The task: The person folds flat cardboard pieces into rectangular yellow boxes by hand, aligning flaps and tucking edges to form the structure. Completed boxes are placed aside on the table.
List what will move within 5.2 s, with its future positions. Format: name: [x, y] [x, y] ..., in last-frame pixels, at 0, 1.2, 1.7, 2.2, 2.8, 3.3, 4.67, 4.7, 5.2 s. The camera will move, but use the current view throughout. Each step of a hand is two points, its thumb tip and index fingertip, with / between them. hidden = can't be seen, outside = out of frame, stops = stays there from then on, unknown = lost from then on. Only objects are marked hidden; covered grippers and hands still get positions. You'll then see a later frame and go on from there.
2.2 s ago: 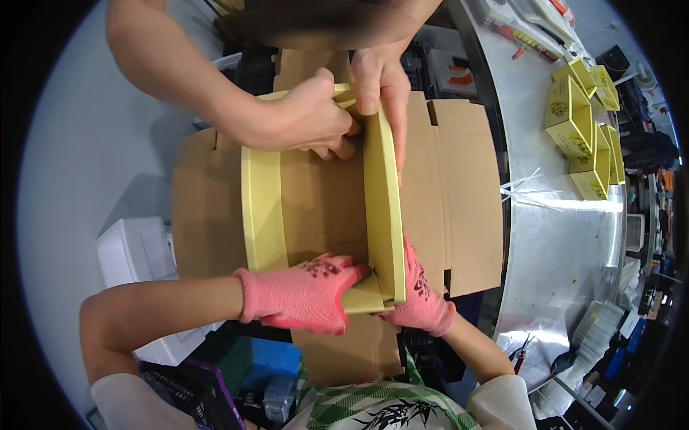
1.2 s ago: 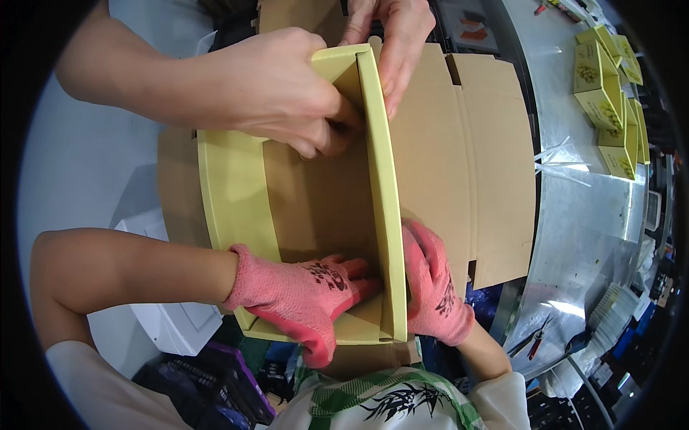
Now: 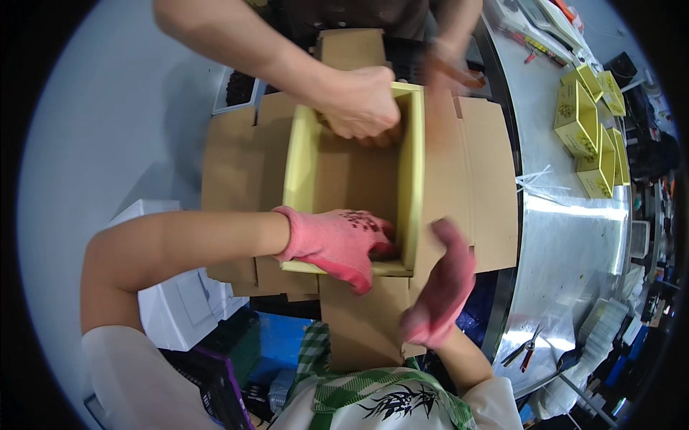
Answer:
yellow cardboard box: [353, 181] [430, 218] [383, 195] [581, 210] stops
yellow cardboard box: [357, 191] [357, 191] [357, 191] [357, 191] [356, 181] [356, 178] [366, 189] [369, 191] [377, 149]
left hand: [357, 284]/[391, 254] [304, 225]/[313, 198] [273, 205]/[282, 184] [254, 253]/[250, 224] [230, 236]/[209, 228] [216, 238]/[188, 231] [326, 318]/[346, 268] [315, 326]/[341, 276] [383, 250]/[369, 215]
right hand: [402, 316]/[441, 232] [379, 307]/[333, 266] [371, 276]/[359, 259] [397, 299]/[413, 245] [489, 228]/[508, 215] [501, 231]/[522, 216] [442, 273]/[434, 237] [449, 281]/[436, 247] [406, 243]/[431, 235]

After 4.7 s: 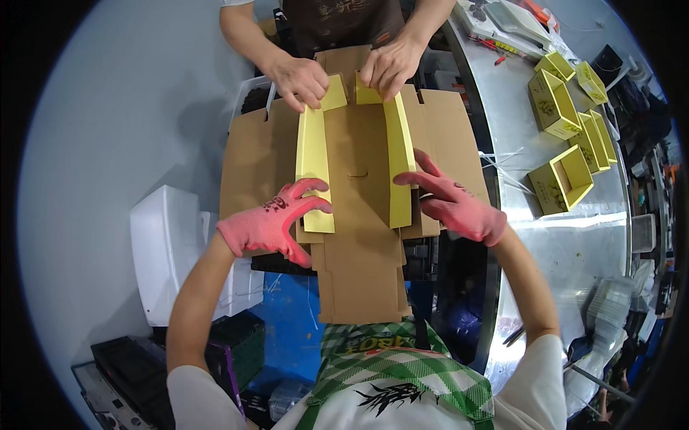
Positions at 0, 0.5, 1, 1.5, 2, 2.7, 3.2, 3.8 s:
yellow cardboard box: [355, 167] [361, 136] [358, 139] [367, 131] [356, 130] [363, 134] [374, 119] [347, 125]
left hand: [304, 258]/[326, 212] [364, 203]/[350, 172] [374, 197]/[347, 173] [347, 193]/[355, 174] [355, 183]/[343, 157] [373, 237]/[401, 215] [366, 235]/[397, 221] [301, 216]/[299, 179]
right hand: [416, 215]/[399, 183] [379, 190]/[398, 181] [424, 238]/[403, 217] [412, 184]/[413, 158] [400, 193]/[376, 148] [389, 212]/[425, 156] [378, 214]/[398, 151] [346, 247]/[354, 211]

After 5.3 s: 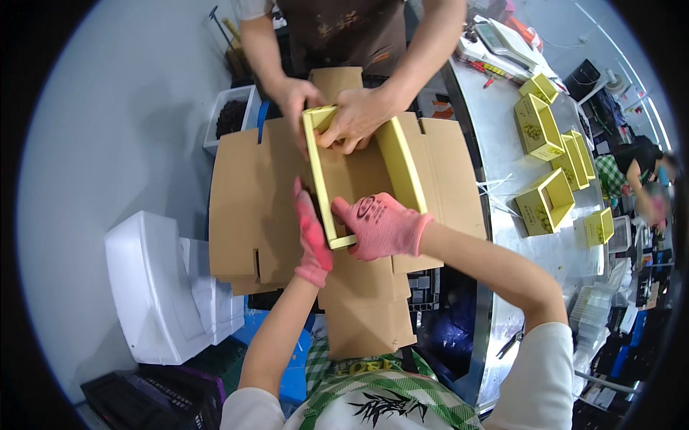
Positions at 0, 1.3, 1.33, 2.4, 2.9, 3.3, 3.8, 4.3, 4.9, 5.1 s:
yellow cardboard box: [362, 177] [608, 185] stops
yellow cardboard box: [350, 204] [345, 200] [346, 200] [349, 190] [351, 201] [349, 182] [353, 178] [346, 174] [355, 178] [361, 178]
left hand: [321, 196]/[304, 172] [277, 239]/[259, 223] [283, 244]/[267, 226] [343, 288]/[346, 246] [321, 286]/[318, 264] [352, 253]/[344, 215] [366, 249]/[335, 235] [362, 250]/[331, 231] [350, 219]/[339, 192] [367, 240]/[356, 207]
right hand: [357, 251]/[350, 218] [458, 214]/[475, 199] [443, 218]/[458, 202] [395, 221]/[392, 191] [440, 277]/[425, 252] [370, 249]/[394, 234] [401, 255]/[398, 220] [401, 302]/[405, 266] [388, 213]/[396, 173] [404, 242]/[383, 205]

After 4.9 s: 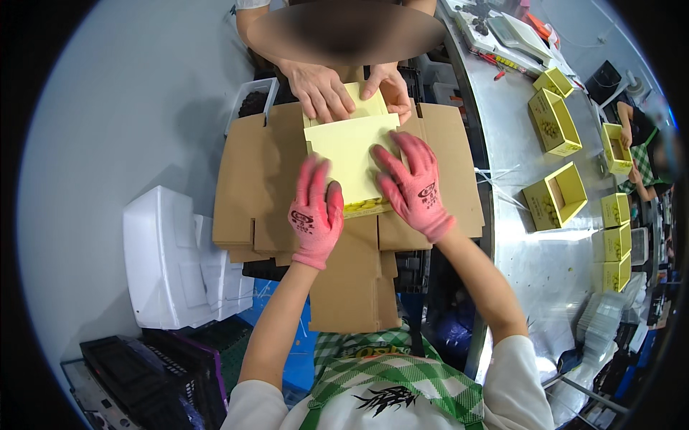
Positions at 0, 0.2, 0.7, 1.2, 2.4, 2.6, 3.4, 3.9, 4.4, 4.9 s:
yellow cardboard box: [349, 154] [354, 153] [352, 145] [350, 164] [349, 154] [356, 162] [353, 156] [609, 135] stops
left hand: [338, 188]/[326, 160] [354, 210]/[344, 178] [388, 229]/[387, 204] [364, 238]/[393, 220] [299, 192]/[298, 174] [306, 192]/[304, 172] [303, 186]/[320, 178] [251, 197]/[218, 181] [233, 203]/[216, 201] [299, 213]/[288, 192]
right hand: [375, 185]/[381, 145] [394, 217]/[371, 177] [382, 216]/[371, 196] [387, 217]/[394, 172] [357, 236]/[355, 214] [358, 243]/[338, 220] [361, 226]/[326, 219] [450, 192]/[479, 165] [456, 207]/[478, 203] [384, 217]/[388, 201]

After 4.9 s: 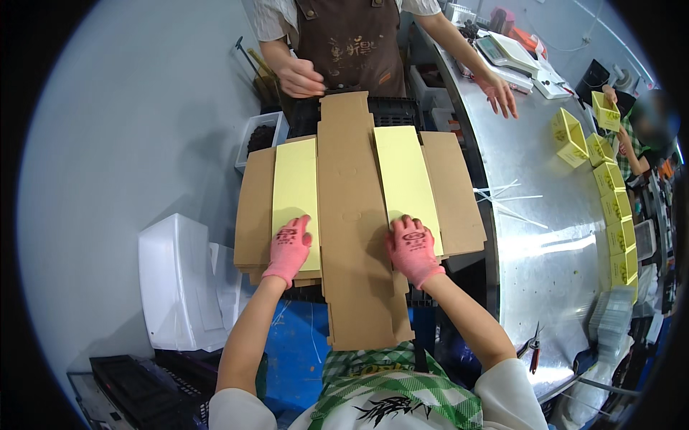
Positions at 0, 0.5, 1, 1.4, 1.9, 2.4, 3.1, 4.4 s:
yellow cardboard box: [353, 210] [355, 212] [361, 204] [361, 207] [361, 186] [356, 183] [365, 187] [359, 217]
left hand: [316, 238]/[305, 219] [295, 229]/[276, 216] [328, 302]/[341, 262] [339, 267]/[340, 242] [371, 249]/[351, 237] [367, 245]/[344, 233] [360, 222]/[349, 195] [378, 270]/[400, 253]
right hand: [394, 238]/[397, 223] [426, 217]/[429, 209] [421, 241]/[405, 223] [409, 275]/[404, 243] [390, 243]/[389, 228] [411, 291]/[401, 275] [407, 235]/[394, 190] [388, 262]/[401, 209]

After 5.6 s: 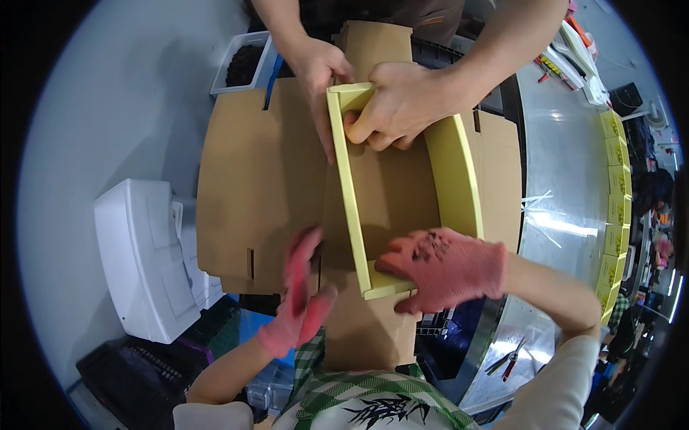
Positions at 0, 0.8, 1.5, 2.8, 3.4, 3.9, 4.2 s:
yellow cardboard box: [403, 188] [411, 172] [648, 254] stops
yellow cardboard box: [361, 193] [361, 193] [356, 181] [359, 185] [371, 175] [372, 162] [388, 154]
left hand: [339, 290]/[328, 237] [352, 231]/[363, 195] [234, 216]/[200, 208] [293, 236]/[249, 220] [359, 320]/[370, 273] [367, 256]/[351, 224] [401, 258]/[388, 212]
right hand: [407, 313]/[388, 262] [412, 281]/[389, 259] [504, 244]/[526, 233] [463, 251]/[476, 233] [441, 266]/[446, 231] [430, 281]/[449, 259] [423, 250]/[442, 237]

